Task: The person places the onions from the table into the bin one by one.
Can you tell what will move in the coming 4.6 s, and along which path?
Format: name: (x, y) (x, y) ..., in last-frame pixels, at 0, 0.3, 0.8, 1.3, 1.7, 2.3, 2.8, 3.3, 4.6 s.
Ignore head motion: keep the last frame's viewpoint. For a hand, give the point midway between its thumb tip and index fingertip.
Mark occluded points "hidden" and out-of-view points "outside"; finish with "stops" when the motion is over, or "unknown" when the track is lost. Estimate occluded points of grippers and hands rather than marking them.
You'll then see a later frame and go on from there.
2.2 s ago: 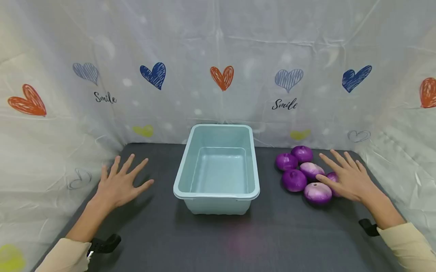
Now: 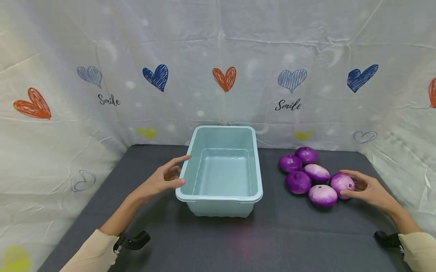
purple and white onion: (342, 186) (343, 186) (349, 176) (339, 165) (325, 157) (303, 150) (287, 143) (266, 139) (224, 191)
right hand: (324, 181) (325, 180) (331, 171) (323, 160) (309, 153) (287, 146) (272, 139) (252, 135) (250, 134)

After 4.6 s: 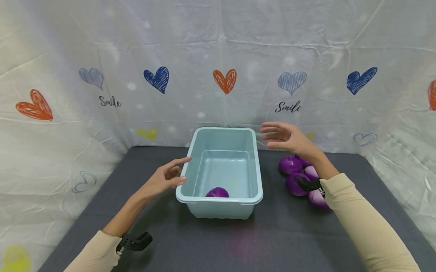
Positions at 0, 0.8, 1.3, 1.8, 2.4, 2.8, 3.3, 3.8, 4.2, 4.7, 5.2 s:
purple and white onion: (318, 199) (318, 199) (318, 199) (318, 199) (318, 199) (324, 198) (322, 198) (328, 188) (327, 174) (312, 163) (292, 153)
right hand: (250, 135) (290, 150) (307, 162) (314, 175) (314, 188) (308, 191) (307, 192) (314, 184) (314, 169) (299, 159) (280, 150)

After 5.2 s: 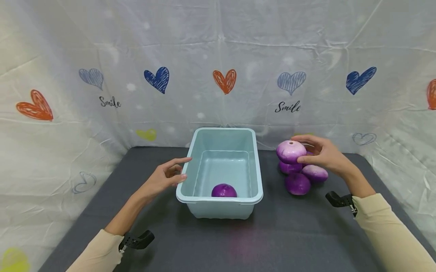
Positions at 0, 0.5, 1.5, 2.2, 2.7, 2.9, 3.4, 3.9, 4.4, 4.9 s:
purple and white onion: (292, 153) (271, 146) (236, 149) (216, 160) stops
right hand: (279, 150) (259, 144) (228, 142) (261, 141) (284, 146) (295, 149) (307, 163) (302, 169) (301, 169) (306, 166)

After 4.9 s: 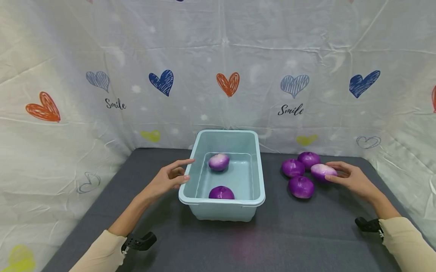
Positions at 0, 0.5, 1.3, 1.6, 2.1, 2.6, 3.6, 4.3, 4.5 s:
purple and white onion: (324, 173) (328, 164) (308, 157) (299, 152) (281, 147) (265, 143) (241, 145) (224, 180) (224, 180)
right hand: (309, 169) (315, 161) (296, 154) (287, 151) (271, 145) (255, 141) (232, 143) (252, 143) (262, 146)

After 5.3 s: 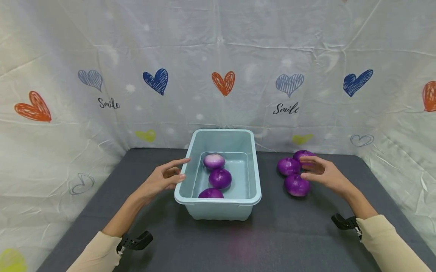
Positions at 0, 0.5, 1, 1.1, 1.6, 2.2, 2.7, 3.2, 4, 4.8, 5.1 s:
purple and white onion: (296, 185) (297, 186) (297, 186) (298, 186) (299, 186) (303, 184) (298, 172) (283, 160) (255, 143) (234, 192) (234, 192)
right hand: (286, 165) (285, 176) (282, 182) (283, 182) (285, 182) (291, 178) (286, 168) (271, 156) (245, 141) (238, 142) (251, 145)

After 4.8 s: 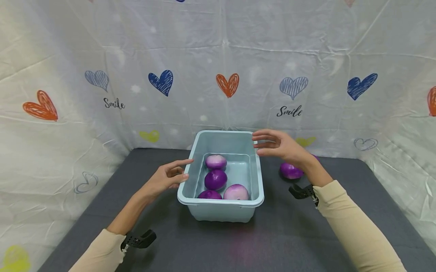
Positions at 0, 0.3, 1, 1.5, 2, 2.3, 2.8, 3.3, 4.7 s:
right hand: (242, 144) (254, 146) (280, 153) (293, 156) (298, 161) (290, 165) (281, 167) (275, 167) (281, 166)

